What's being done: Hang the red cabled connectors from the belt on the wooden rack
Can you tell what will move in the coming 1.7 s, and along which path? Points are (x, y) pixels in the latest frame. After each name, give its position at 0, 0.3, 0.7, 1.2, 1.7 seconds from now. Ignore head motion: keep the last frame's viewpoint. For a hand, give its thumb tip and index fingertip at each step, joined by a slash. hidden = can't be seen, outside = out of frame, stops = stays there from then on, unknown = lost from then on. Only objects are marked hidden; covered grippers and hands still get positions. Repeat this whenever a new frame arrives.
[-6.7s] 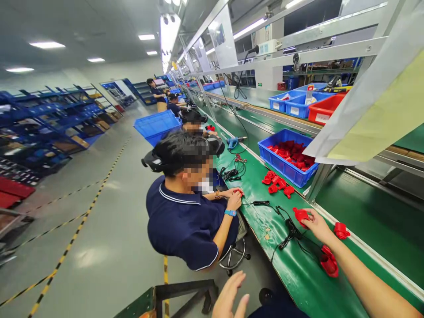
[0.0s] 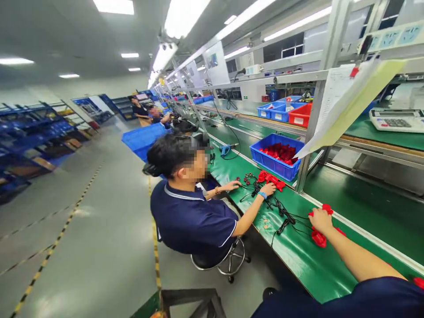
red connector with black cable: (312, 216) (312, 216) (309, 202) (254, 247) outside
right hand: (312, 215)/(315, 213) (308, 217)/(312, 214) (307, 203)/(306, 195) (256, 249)/(241, 230) outside

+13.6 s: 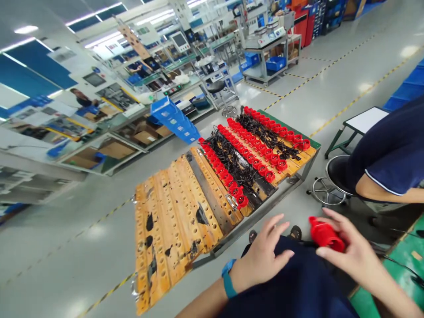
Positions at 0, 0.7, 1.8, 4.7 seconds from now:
red connector with black cable: hidden (259, 235) (163, 217) hidden
left hand: (288, 253)/(288, 225) (270, 247)/(268, 230) (163, 215)/(201, 181) unknown

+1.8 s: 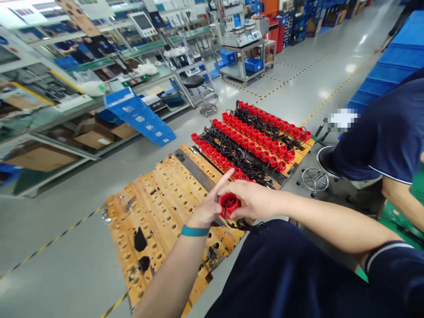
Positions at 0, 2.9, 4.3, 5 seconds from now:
red connector with black cable: (229, 205) hidden (245, 209) (245, 209)
red connector with black cable: hidden outside (228, 197) (238, 195)
right hand: (229, 216)/(220, 203) outside (270, 227)/(270, 220) (244, 191)/(244, 181)

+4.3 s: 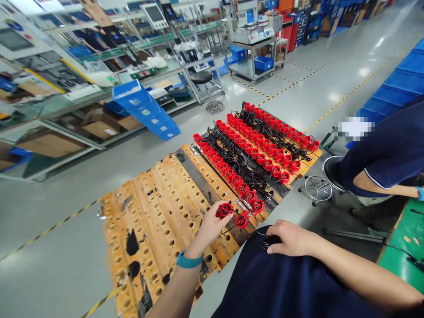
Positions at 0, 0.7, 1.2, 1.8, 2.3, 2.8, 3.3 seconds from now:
red connector with black cable: (225, 211) (235, 209) (225, 214) (230, 212) (229, 216) (234, 211) (232, 212)
right hand: (268, 252)/(268, 242) (242, 211)/(244, 195) (231, 204)/(230, 202) (219, 183)/(226, 189) (199, 202)/(204, 204) (267, 210)/(265, 214) (322, 248)/(318, 250)

